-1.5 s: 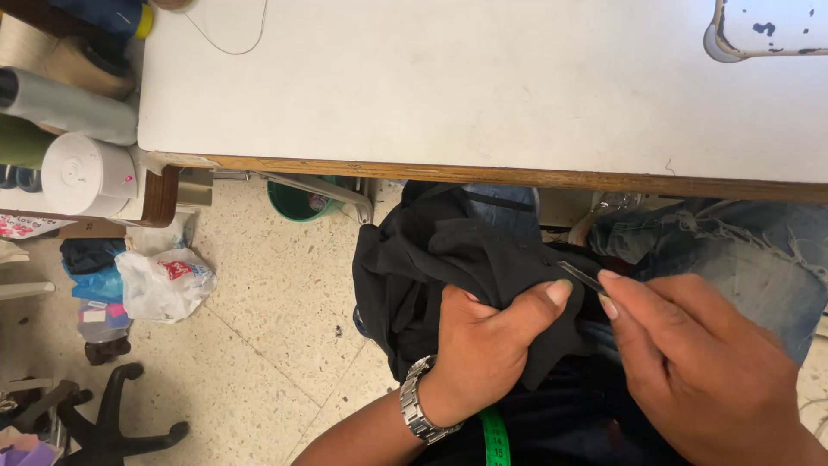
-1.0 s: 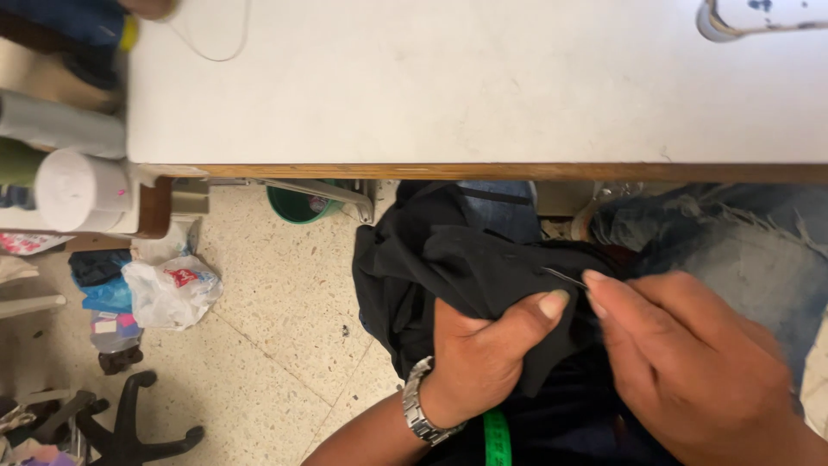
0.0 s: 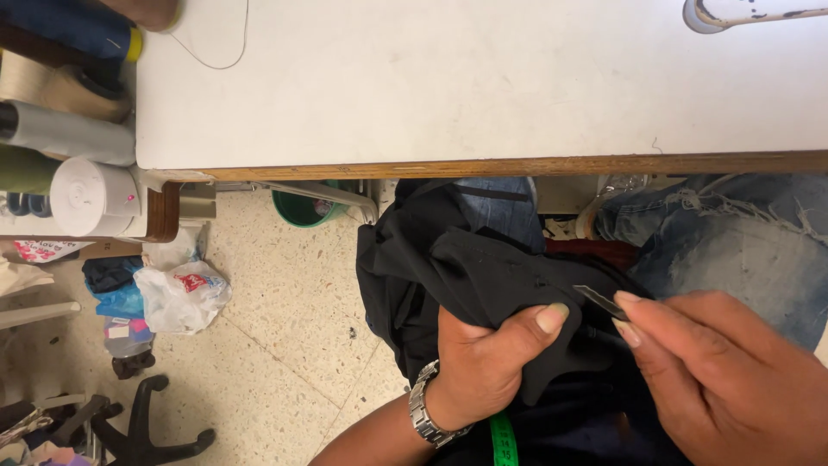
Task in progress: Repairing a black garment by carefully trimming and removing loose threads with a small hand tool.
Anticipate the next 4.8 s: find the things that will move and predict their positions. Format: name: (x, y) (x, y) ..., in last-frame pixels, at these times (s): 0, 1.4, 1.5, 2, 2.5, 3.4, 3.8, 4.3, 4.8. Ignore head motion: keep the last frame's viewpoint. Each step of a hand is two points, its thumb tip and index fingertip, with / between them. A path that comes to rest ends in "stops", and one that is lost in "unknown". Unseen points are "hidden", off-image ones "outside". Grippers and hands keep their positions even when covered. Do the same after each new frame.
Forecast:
black garment: (466, 285) (471, 291) (469, 293) (466, 294) (465, 293) (478, 296) stops
small metal blade: (600, 302) (598, 317) (595, 318) (577, 321) (602, 325) (642, 296) (616, 324) (611, 325) (621, 334)
left hand: (559, 306)/(555, 308) (573, 340)/(577, 324) (569, 336)/(577, 321) (565, 339)/(566, 334) (561, 341)/(559, 331) (586, 341)/(585, 326) (597, 343)/(600, 332) (595, 346)/(600, 338) (599, 346)/(604, 339)
right hand: (633, 349)/(621, 289) (638, 369)/(619, 304) (643, 385)/(613, 311) (635, 389)/(600, 313) (642, 382)/(615, 325) (613, 321)/(632, 282) (649, 376)/(645, 313) (644, 375)/(634, 313) (657, 414)/(648, 342)

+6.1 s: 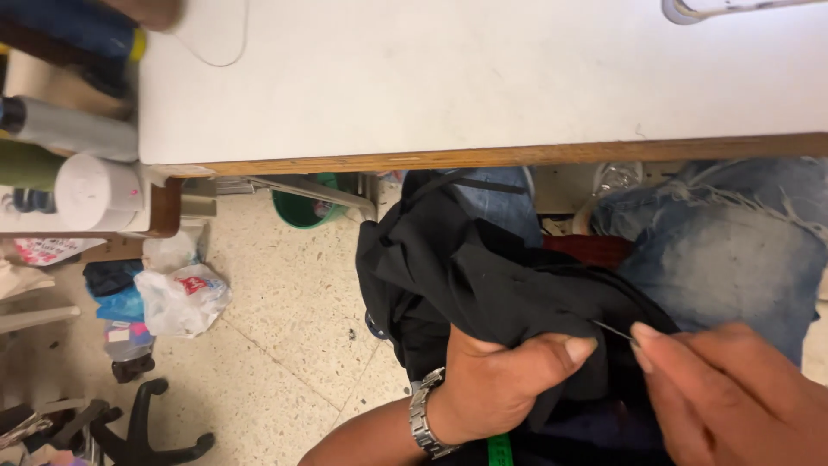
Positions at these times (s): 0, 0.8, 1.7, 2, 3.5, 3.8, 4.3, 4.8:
black garment: (476, 291) (471, 291) (471, 291) (465, 287) (439, 264) (436, 263) (463, 281) (484, 288)
small metal blade: (616, 333) (593, 327) (631, 282) (630, 264) (564, 245) (550, 252) (663, 228) (677, 340)
left hand: (587, 337)/(586, 330) (585, 335)/(594, 329) (588, 339)/(578, 359) (594, 335)/(590, 338) (559, 279)/(530, 282) (563, 266)/(530, 297) (577, 286)/(486, 352) (595, 295)/(505, 345)
right hand: (640, 382)/(632, 329) (642, 397)/(614, 322) (617, 321)/(613, 271) (610, 310)/(618, 246) (559, 266)/(553, 213) (548, 268)/(537, 228) (636, 255)/(651, 191) (710, 376)/(712, 327)

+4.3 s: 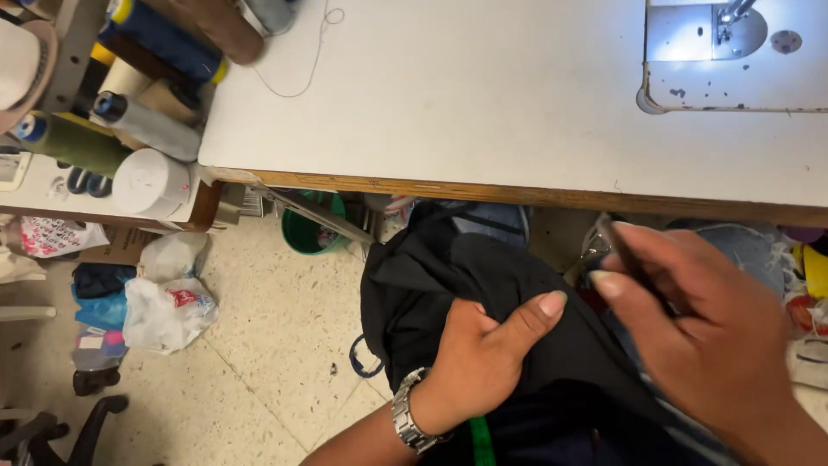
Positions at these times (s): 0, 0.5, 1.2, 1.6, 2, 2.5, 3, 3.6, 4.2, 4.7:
black garment: (468, 287) (485, 293) (474, 297) (477, 300) (476, 302) (489, 309) stops
small metal blade: (627, 259) (638, 352) (602, 322) (602, 325) (598, 329) (621, 355) (600, 341) (596, 347) (650, 365) (668, 309)
left hand: (560, 300)/(482, 348) (574, 307)/(499, 340) (581, 322)/(551, 347) (588, 331)/(572, 351) (591, 338)/(587, 353) (590, 359)/(597, 347) (587, 355)/(593, 349) (586, 362)/(590, 354) (582, 363)/(588, 351) (570, 366)/(578, 346)
right hand: (607, 279)/(620, 230) (663, 383)/(665, 342) (628, 356)/(627, 322) (630, 353)/(626, 325) (620, 364)/(617, 331) (643, 395)/(636, 347) (636, 383)/(621, 332) (631, 393)/(615, 336) (665, 384)/(664, 352) (601, 333)/(593, 288)

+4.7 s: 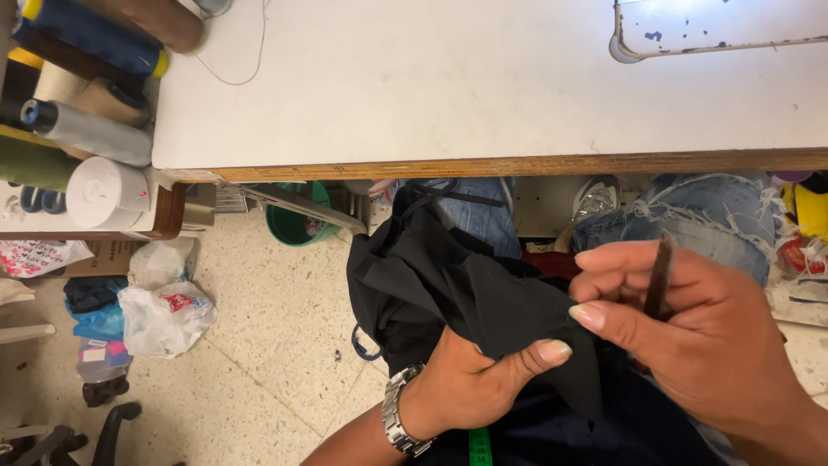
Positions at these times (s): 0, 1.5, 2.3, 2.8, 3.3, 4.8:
black garment: (466, 298) (495, 281) (483, 283) (485, 289) (482, 296) (483, 298)
small metal blade: (659, 277) (643, 323) (619, 319) (613, 324) (671, 361) (620, 345)
left hand: (558, 349)/(567, 325) (594, 308)/(578, 322) (603, 323)/(596, 333) (615, 339)/(619, 339) (601, 348)/(601, 346) (595, 348)/(603, 343)
right hand: (590, 308)/(580, 262) (661, 358)/(662, 310) (637, 350)/(638, 312) (637, 381)/(636, 322) (687, 383)/(691, 359) (637, 394)/(628, 339)

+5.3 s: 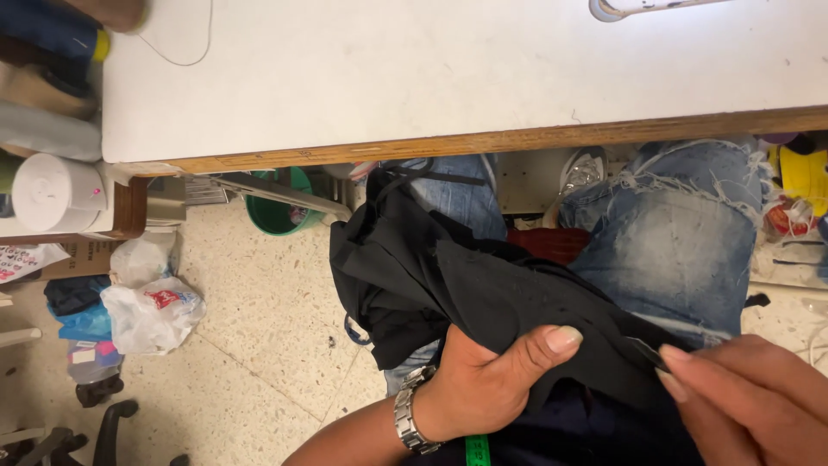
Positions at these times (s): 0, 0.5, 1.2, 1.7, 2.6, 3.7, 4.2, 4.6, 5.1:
black garment: (468, 287) (454, 289) (457, 296) (452, 297) (467, 282) (445, 274) (430, 272) (456, 276) (481, 265)
small metal blade: (647, 352) (593, 326) (596, 340) (665, 345) (666, 263) hidden hidden hidden (729, 334)
left hand: (575, 333)/(580, 345) (573, 335)/(576, 314) (583, 353)/(587, 341) (579, 368)/(582, 357) (615, 336)/(601, 335) (585, 290)/(572, 264) (594, 304)/(564, 273) (602, 288)/(595, 296) (611, 277)/(543, 310)
right hand: (662, 384)/(661, 348) (624, 373)/(606, 316) (638, 417)/(615, 336) (684, 376)/(682, 340) (601, 287)/(615, 222) (598, 289)/(593, 263) (590, 298)/(586, 269) unknown

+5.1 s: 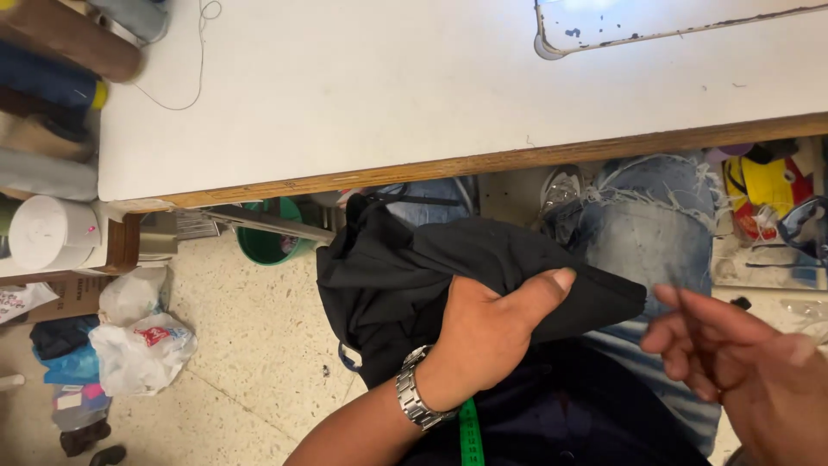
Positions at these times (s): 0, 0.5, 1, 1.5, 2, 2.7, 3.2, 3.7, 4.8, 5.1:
black garment: (450, 272) (453, 276) (452, 281) (457, 286) (461, 289) (458, 289) (452, 291) stops
small metal blade: (690, 326) (599, 294) (588, 298) (587, 308) (590, 313) (595, 319) (585, 312) (584, 324) stops
left hand: (567, 275)/(507, 309) (569, 284)/(555, 307) (571, 302)/(552, 330) (579, 317)/(573, 325) (572, 316)/(574, 322) (576, 315)/(582, 317) (572, 321)/(579, 319) (579, 336)/(581, 332) stops
right hand: (763, 320)/(673, 286) (633, 330)/(628, 292) (627, 331)/(618, 295) (628, 342)/(615, 307) (651, 376)/(637, 335) (639, 368)/(617, 314) (630, 347)/(610, 309) (620, 366)/(606, 323) (623, 359)/(605, 322) (626, 369)/(601, 319)

